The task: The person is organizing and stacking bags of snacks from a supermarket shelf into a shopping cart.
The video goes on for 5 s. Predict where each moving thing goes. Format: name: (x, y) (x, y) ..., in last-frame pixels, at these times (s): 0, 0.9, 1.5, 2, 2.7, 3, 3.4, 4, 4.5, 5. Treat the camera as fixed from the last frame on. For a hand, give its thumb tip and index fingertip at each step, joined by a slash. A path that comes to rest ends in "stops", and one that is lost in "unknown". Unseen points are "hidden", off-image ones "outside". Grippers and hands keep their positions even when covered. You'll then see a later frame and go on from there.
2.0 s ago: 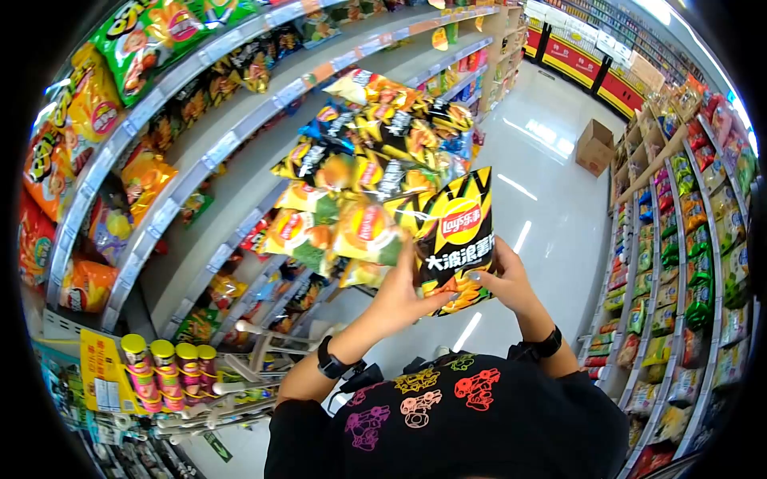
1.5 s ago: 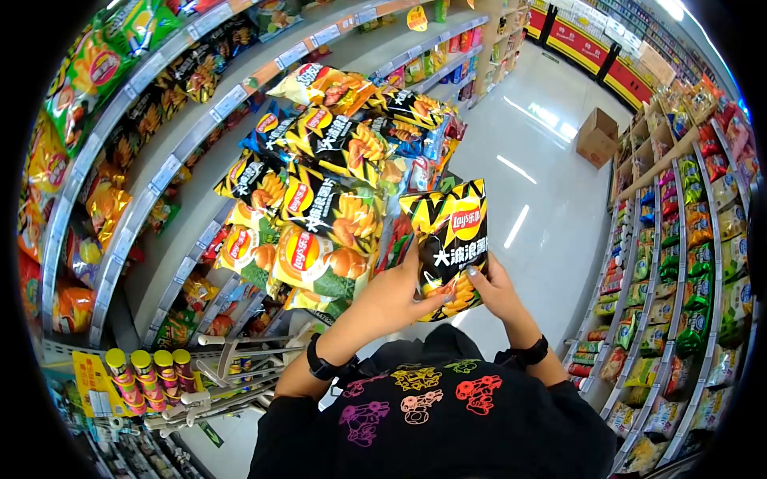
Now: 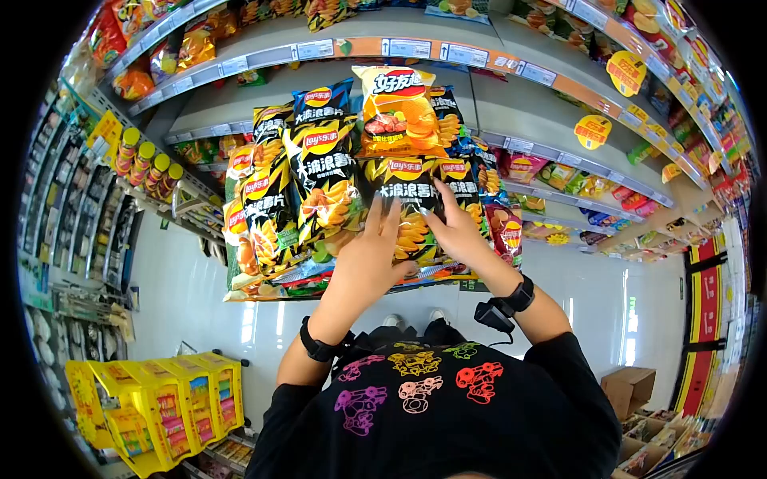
black and yellow Lay's chip bag: (404, 204) (396, 187) (398, 185) (409, 193) stops
light blue Lay's lime chip bag: (458, 10) (458, 10) (458, 10) (458, 10) (461, 8) (451, 14) (446, 12) (437, 15) stops
left hand: (411, 265)/(396, 201) (415, 255)/(414, 189) (441, 225)/(424, 179) (456, 222)/(452, 155) (448, 3)/outside (449, 23)/(433, 11) (448, 20)/(426, 8) (431, 12)/(407, 1) (419, 14)/(394, 4) outside
right hand: (425, 214)/(436, 181) (421, 203)/(432, 169) (384, 108)/(381, 80) (412, 104)/(406, 68) (500, 18)/(503, 9) (487, 18)/(489, 15) (485, 16)/(479, 11) (456, 10)/(459, 10) (468, 9)/(469, 11) (486, 7)/(486, 11)

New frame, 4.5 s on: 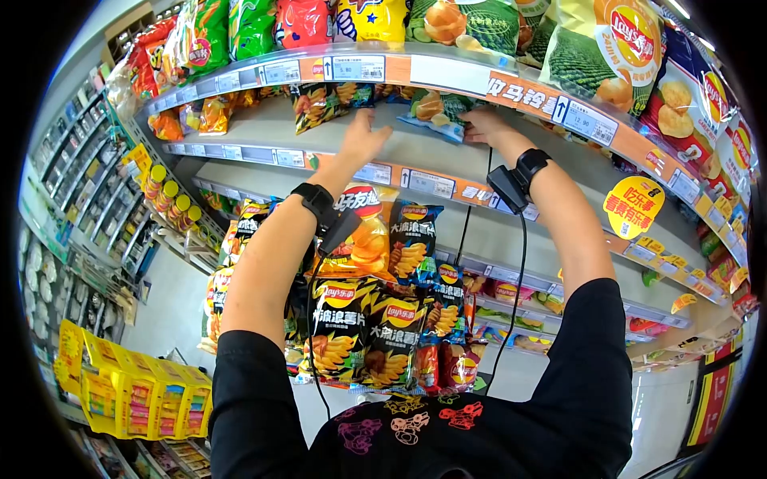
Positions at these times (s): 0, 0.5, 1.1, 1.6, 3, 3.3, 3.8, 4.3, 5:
light blue Lay's lime chip bag: (436, 113) (419, 122) (371, 249) (409, 378) (403, 286) (329, 232) (313, 213) stops
left hand: (388, 128)/(369, 112) (372, 99)/(372, 106) (280, 243)/(335, 261) (343, 425)/(354, 374) (310, 317)/(308, 284) (255, 258)/(249, 228) (272, 228)/(266, 191) (255, 219)/(244, 181) (142, 284)/(156, 275)
right hand: (456, 115)/(461, 115) (459, 120)/(460, 126) (422, 295)/(440, 300) (385, 432)/(426, 379) (416, 317)/(413, 294) (316, 240)/(332, 227) (302, 209)/(337, 190) (289, 212)/(299, 173) (178, 359)/(190, 322)

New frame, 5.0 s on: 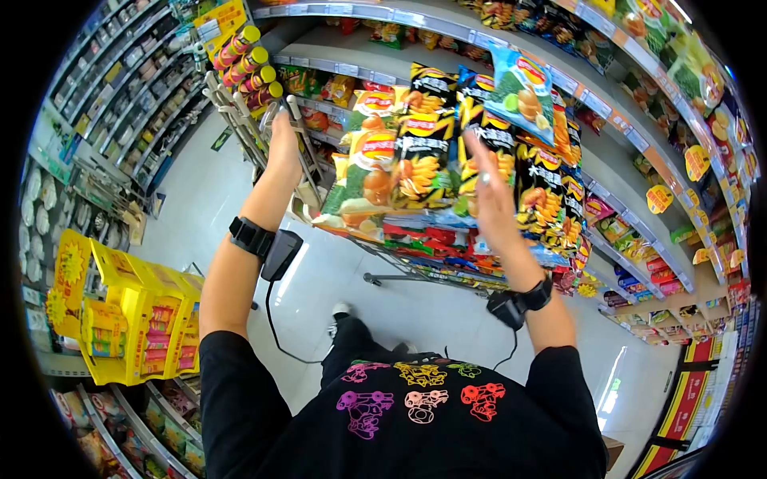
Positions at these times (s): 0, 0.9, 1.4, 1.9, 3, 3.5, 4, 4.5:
orange and white Orion chip bag: outside outside outside outside (273, 56) (361, 114) (434, 63) (438, 66)
left hand: (284, 111)/(301, 108) (223, 12)/(246, 19) outside outside (247, 72)/(279, 64) (328, 125)/(351, 115) (413, 34)/(419, 7) (441, 59)/(460, 40)
right hand: (478, 175)/(472, 137) (291, 6)/(306, 13) outside outside (248, 83)/(268, 48) (331, 150)/(404, 149) (430, 68)/(465, 62) (409, 70)/(436, 43)

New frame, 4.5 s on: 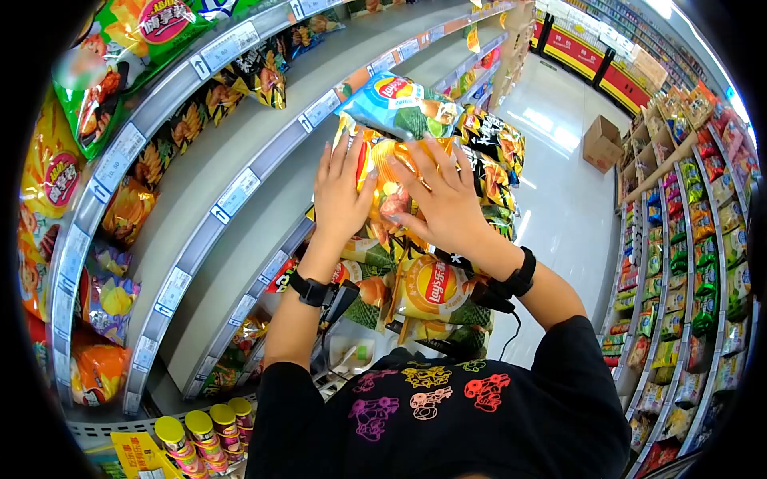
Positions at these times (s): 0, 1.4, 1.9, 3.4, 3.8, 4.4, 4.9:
purple Orion chip bag: (108, 305) (108, 305) (108, 305) (111, 284) (145, 336) (459, 371) (615, 266)
left hand: (373, 172)/(362, 134) (358, 126)/(345, 92) (209, 294)/(193, 278) (116, 337)/(84, 324) (206, 445)/(143, 412) (428, 456)/(403, 414) (626, 269)/(596, 234)
right hand: (400, 216)/(396, 161) (441, 111)/(430, 81) (323, 345)/(277, 307) (94, 262)/(113, 255) (153, 358)/(160, 319) (504, 406)/(522, 360) (638, 298)/(642, 268)

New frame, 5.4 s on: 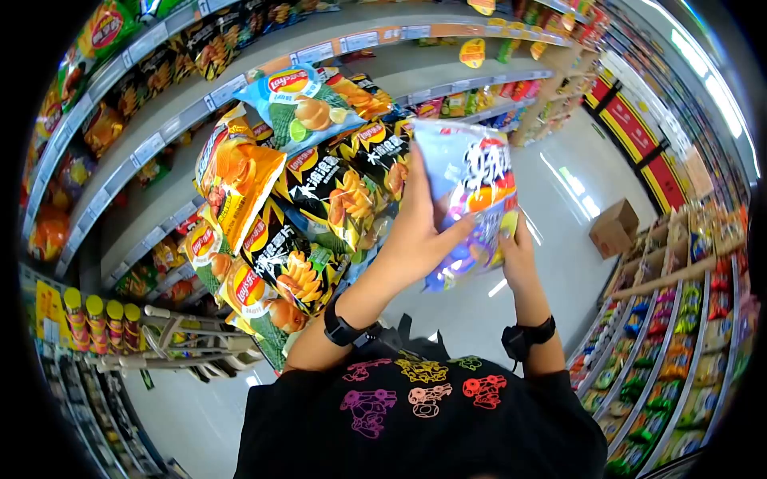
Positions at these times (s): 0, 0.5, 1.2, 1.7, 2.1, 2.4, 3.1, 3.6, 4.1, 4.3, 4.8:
purple Orion chip bag: (470, 201) (405, 90) (389, 90) (388, 95) (382, 104) stops
left hand: (473, 220)/(413, 145) (440, 112)/(421, 81) (417, 103)/(401, 80) (422, 109)/(404, 80) (424, 125)/(399, 87) (357, 211)/(311, 169) (75, 313)/(93, 295) (45, 284)/(59, 275) (60, 198)/(69, 194) (81, 157)/(92, 153) (125, 113)/(130, 110)
right hand: (499, 227)/(502, 199) (436, 100)/(432, 80) (407, 85)/(395, 56) (406, 91)/(395, 61) (439, 79)/(418, 56) (460, 105)/(413, 74) (128, 244)/(126, 243) (69, 291)/(75, 267) (79, 162)/(96, 143) (114, 109)/(134, 84) (193, 66)/(217, 34)

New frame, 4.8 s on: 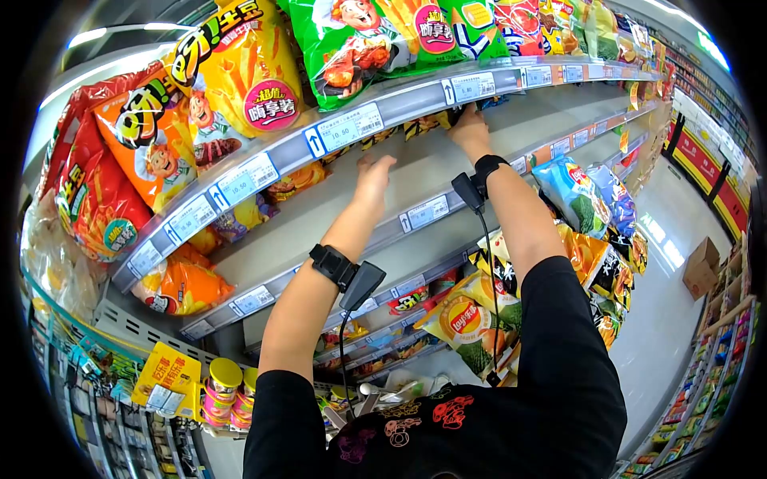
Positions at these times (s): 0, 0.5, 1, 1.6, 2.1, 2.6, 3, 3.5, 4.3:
black and yellow Lay's chip bag: (453, 117) (348, 187) (319, 201) (320, 198) (323, 208) (324, 203) (316, 206) (324, 206) (375, 175)
black and yellow Lay's chip bag: (422, 126) (422, 126) (421, 130) (392, 155) (374, 173) (374, 173) (374, 173) (374, 185) (416, 157)
blue and black Lay's chip bag: hidden (460, 115) (460, 115) (460, 115) (460, 115) (460, 115) (410, 165) (358, 165) (400, 180)
left hand: (394, 158)/(373, 156) (353, 163)/(317, 161) (309, 187)/(287, 177) (304, 183)/(284, 174) (303, 184)/(284, 178) (304, 181)/(286, 177) (304, 187)/(316, 193) (309, 201)/(301, 215) (323, 172)/(317, 174)
right hand: (446, 128)/(470, 102) (351, 196)/(356, 166) (410, 119)/(424, 93) (389, 137)/(402, 140) (465, 101)/(484, 99) (443, 112)/(456, 109) (400, 159)/(408, 137) (314, 197)/(310, 169) (380, 143)/(384, 121)

